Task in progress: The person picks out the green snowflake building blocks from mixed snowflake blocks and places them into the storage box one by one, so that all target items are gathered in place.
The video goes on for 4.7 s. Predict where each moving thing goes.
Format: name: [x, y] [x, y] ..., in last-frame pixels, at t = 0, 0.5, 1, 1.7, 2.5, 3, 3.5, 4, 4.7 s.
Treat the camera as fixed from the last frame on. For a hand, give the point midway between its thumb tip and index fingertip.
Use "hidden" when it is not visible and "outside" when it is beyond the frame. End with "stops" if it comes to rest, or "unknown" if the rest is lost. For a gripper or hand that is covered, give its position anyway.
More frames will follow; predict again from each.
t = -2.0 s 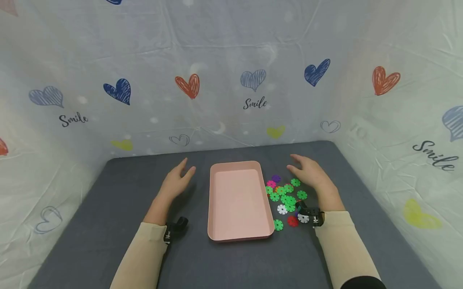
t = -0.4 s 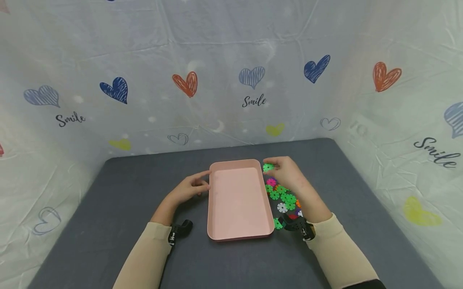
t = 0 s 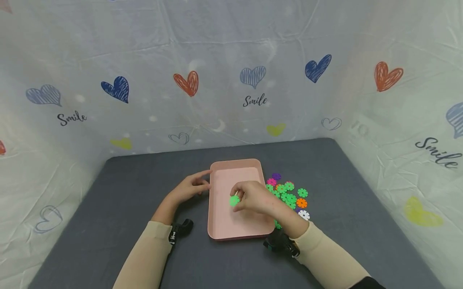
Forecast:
green snowflake block: [234, 201] [223, 226] [219, 231] stops
green snowflake block: [270, 188] [270, 188] [270, 188] [270, 188] [270, 170] [239, 178] [222, 210] [219, 216] [219, 216]
right hand: [231, 204] [220, 230] [222, 221] [266, 177] [265, 169] [238, 179] [220, 210] [218, 215] [267, 181]

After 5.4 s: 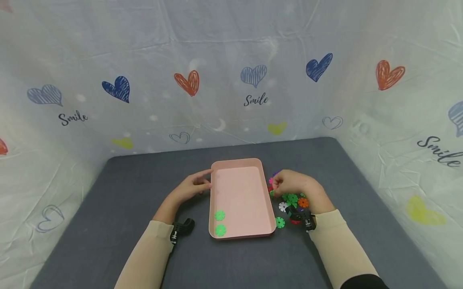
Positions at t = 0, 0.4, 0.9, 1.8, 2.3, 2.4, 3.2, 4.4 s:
green snowflake block: [273, 193] [272, 167] [239, 173] [219, 201] stops
green snowflake block: [283, 188] [283, 188] [283, 188] [283, 188] [283, 188] [283, 188] [282, 170] [225, 186]
right hand: [275, 194] [267, 166] [236, 171] [218, 200] [256, 168] [262, 171] [277, 174] [223, 186]

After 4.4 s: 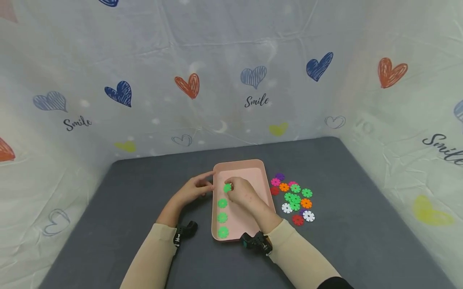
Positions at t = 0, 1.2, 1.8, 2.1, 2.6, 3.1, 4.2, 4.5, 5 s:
green snowflake block: [295, 189] [295, 189] [294, 188] [295, 183] [274, 161] [234, 172] [223, 183] stops
right hand: [225, 188] [241, 171] [293, 189] [296, 186] [269, 162] [231, 172] [244, 171] [278, 177] [304, 193]

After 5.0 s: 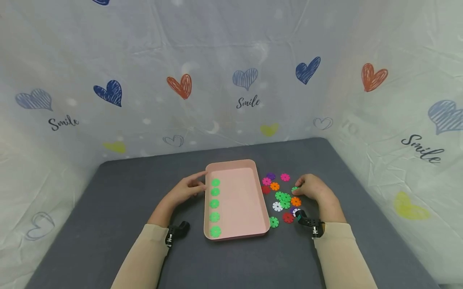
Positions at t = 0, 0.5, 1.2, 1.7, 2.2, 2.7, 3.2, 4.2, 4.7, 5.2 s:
green snowflake block: [296, 190] [294, 168] [237, 198] [230, 230] stops
green snowflake block: [286, 197] [286, 197] [286, 197] [286, 197] [286, 197] [288, 185] [248, 189] [227, 216] stops
green snowflake block: [279, 196] [279, 196] [279, 196] [279, 196] [279, 196] [279, 196] hidden hidden [277, 192] [278, 183]
right hand: [293, 192] [290, 169] [234, 200] [229, 228] [279, 192] [282, 188] [243, 190] [261, 182] [278, 196] [273, 185]

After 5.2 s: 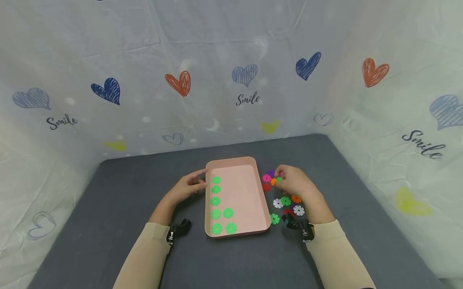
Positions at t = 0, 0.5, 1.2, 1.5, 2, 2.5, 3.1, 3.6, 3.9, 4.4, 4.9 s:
green snowflake block: [279, 180] [240, 177] [227, 200] stops
green snowflake block: [286, 201] [286, 201] [286, 201] [285, 200] [284, 199] [275, 183] [231, 186] [225, 189] stops
green snowflake block: [275, 219] [275, 219] [275, 219] [275, 219] [275, 219] [275, 219] [275, 219] [275, 219] [275, 219] [275, 205] [238, 177]
right hand: [274, 182] [236, 179] [224, 200] [245, 182] [285, 201] [273, 187] [228, 187] [230, 182] [270, 198] [275, 207] [234, 177]

